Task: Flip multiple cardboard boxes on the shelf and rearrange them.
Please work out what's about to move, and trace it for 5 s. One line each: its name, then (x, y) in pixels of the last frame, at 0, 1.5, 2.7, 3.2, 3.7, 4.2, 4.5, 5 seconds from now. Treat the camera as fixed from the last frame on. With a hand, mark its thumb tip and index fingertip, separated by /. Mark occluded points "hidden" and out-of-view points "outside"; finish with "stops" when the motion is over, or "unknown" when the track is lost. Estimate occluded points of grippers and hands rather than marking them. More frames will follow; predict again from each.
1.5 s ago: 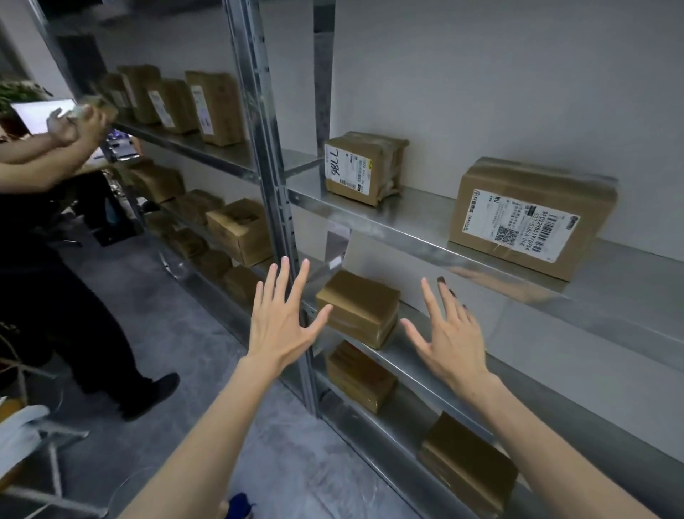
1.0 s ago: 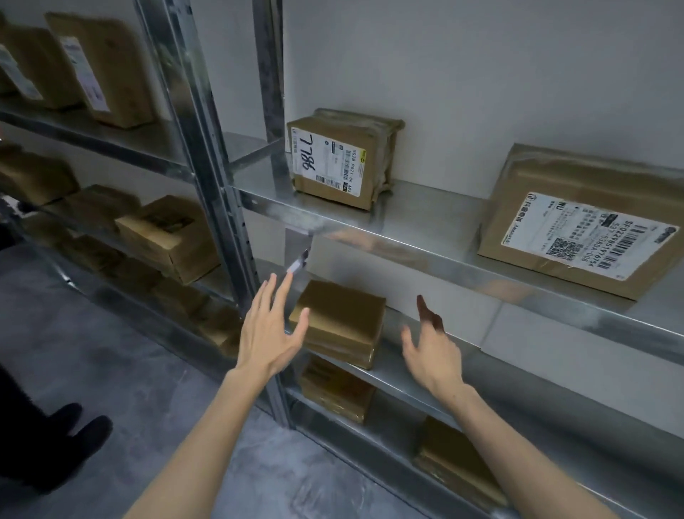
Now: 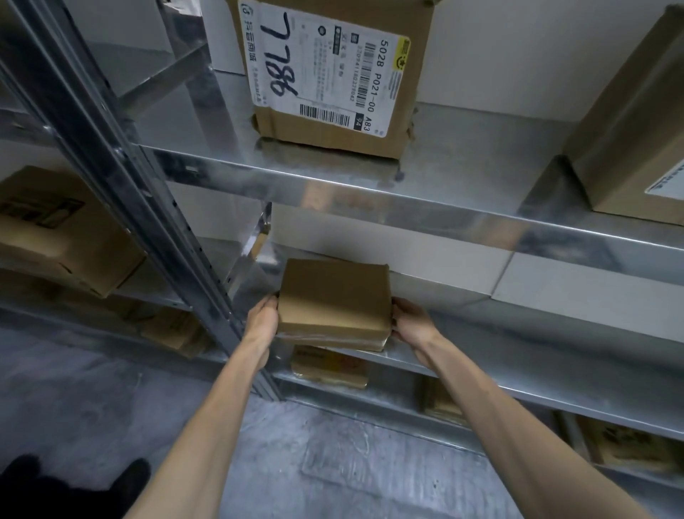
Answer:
brown box with slanted white label: (335, 304) (404, 320) (408, 313) (398, 339) (377, 325) (350, 283) (341, 284) (350, 285)
left hand: (272, 300)/(277, 296) (307, 336)/(314, 305) (281, 320)/(306, 304) (289, 335)/(301, 312) (283, 311)/(299, 295) (280, 264)/(296, 270) (280, 276)/(291, 279) (246, 330)/(256, 320)
right hand: (394, 308)/(379, 302) (505, 346)/(500, 311) (543, 340)/(517, 321) (518, 353)/(512, 313) (491, 329)/(470, 312) (423, 288)/(408, 279) (405, 296)/(394, 283) (395, 359)/(389, 354)

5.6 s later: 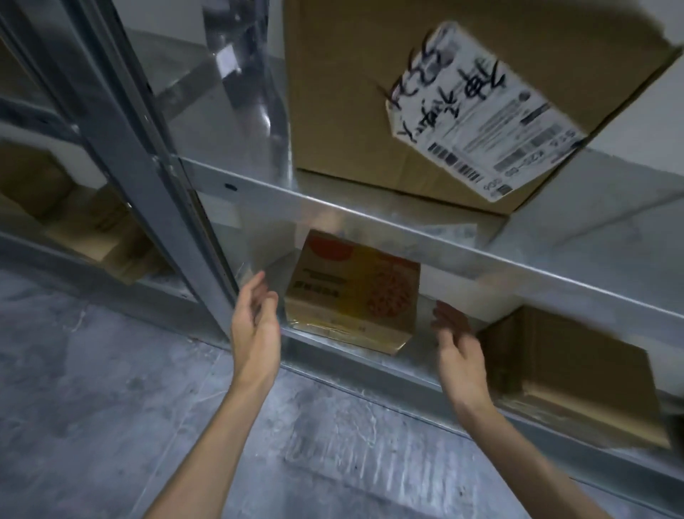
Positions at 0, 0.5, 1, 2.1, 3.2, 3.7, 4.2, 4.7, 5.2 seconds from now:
red-printed box with yellow tape: (354, 291) (352, 301) (357, 312) (375, 309) (381, 312) (382, 303) (363, 296) (341, 283) (326, 277)
left hand: (269, 293)/(269, 269) (275, 298)/(280, 286) (284, 325)/(300, 319) (300, 335)/(318, 323) (309, 347)/(326, 350) (309, 355)/(322, 330) (293, 338)/(308, 313) (286, 322)/(280, 300) (327, 358)/(310, 335)
right hand: (438, 324)/(428, 320) (417, 315)/(399, 317) (424, 324)/(409, 324) (446, 336)/(438, 317) (462, 352)/(458, 337) (461, 355)/(463, 331) (448, 350)/(445, 340) (416, 359)/(409, 345) (469, 372)/(469, 343)

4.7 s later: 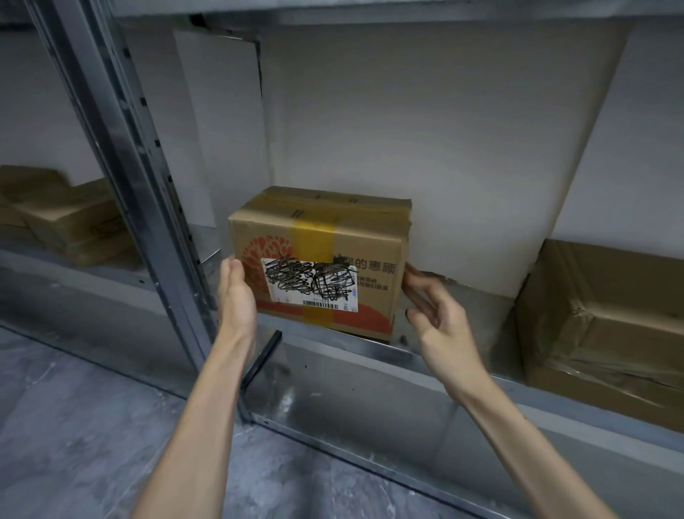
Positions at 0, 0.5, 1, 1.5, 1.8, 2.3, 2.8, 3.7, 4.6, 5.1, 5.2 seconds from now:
brown box with purple handwritten note: (606, 330) (606, 330) (606, 330) (600, 336) (602, 337) (629, 274) (601, 300) (601, 296) (594, 291) (591, 296) (594, 298)
left hand: (235, 262)/(235, 249) (261, 245)/(238, 208) (549, 197)/(545, 166) (547, 292)/(573, 297) (551, 294)/(579, 298) (558, 251)/(580, 232) (542, 264)/(572, 254) (560, 258)/(563, 241) (533, 257)/(541, 234) (523, 255)/(543, 233) (522, 252)/(544, 232)
right hand: (413, 316)/(397, 286) (477, 269)/(468, 231) outside outside outside outside outside outside outside outside outside

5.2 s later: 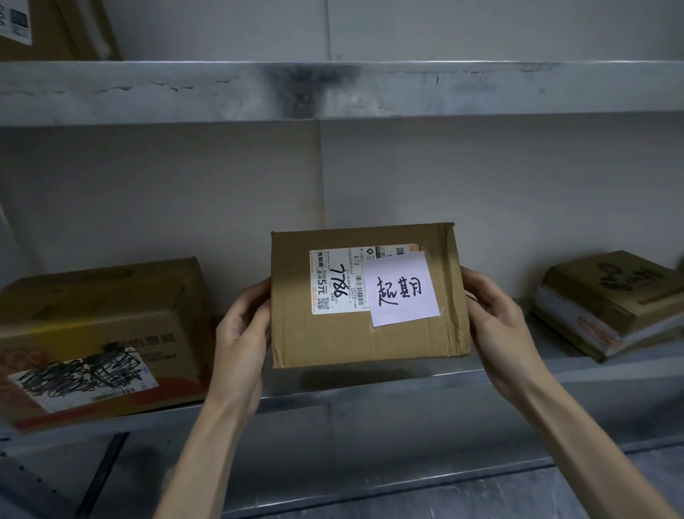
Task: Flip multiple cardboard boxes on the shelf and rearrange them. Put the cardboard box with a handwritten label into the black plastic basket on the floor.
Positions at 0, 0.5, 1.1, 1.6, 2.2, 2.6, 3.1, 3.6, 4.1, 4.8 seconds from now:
brown box with purple handwritten note: (369, 295) (378, 285) hidden hidden hidden hidden hidden hidden hidden hidden
left hand: (271, 296)/(280, 276) (254, 278)/(269, 248) unknown
right hand: (455, 291)/(447, 266) (497, 276)/(480, 260) outside unknown

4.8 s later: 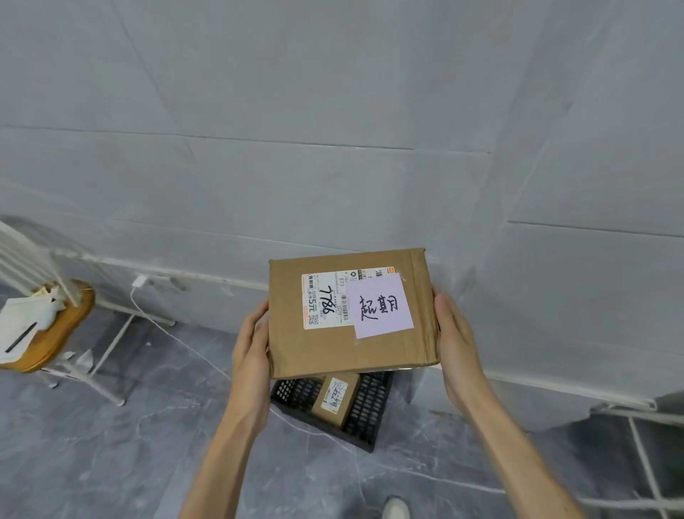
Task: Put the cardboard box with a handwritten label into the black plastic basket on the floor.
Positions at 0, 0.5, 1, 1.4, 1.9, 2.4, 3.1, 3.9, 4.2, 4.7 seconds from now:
brown box with purple handwritten note: (352, 314) (350, 308) (329, 322) (324, 349) (320, 369) (312, 384) (306, 384) stops
left hand: (267, 315)/(279, 297) (288, 304)/(297, 293) (286, 315)/(295, 310) (286, 351)/(295, 347) (291, 361)/(296, 359) (286, 371)/(290, 368) (280, 373)/(281, 372) (283, 365)/(282, 361) (291, 350)/(289, 340) (289, 315)/(284, 298)
right hand: (438, 296)/(420, 283) (414, 300)/(404, 297) (372, 321)/(367, 319) (356, 336)/(356, 336) (350, 365)/(354, 365) (337, 387)/(340, 386) (331, 385)/(335, 385) (328, 375)/(335, 381) (325, 356)/(334, 356) (316, 317)/(330, 297)

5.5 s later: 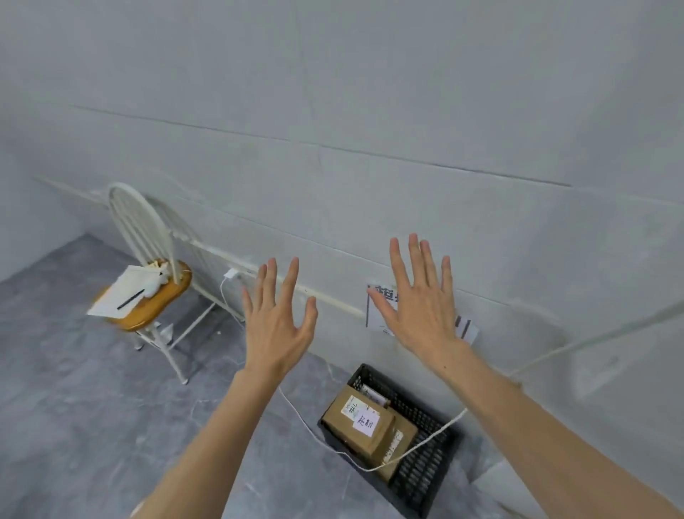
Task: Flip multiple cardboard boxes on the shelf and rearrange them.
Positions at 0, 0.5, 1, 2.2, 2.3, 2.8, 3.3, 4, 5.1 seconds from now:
left hand: (310, 298)/(292, 259) (1, 364)/outside unknown
right hand: (374, 287)/(400, 242) (189, 287)/(221, 211) outside unknown

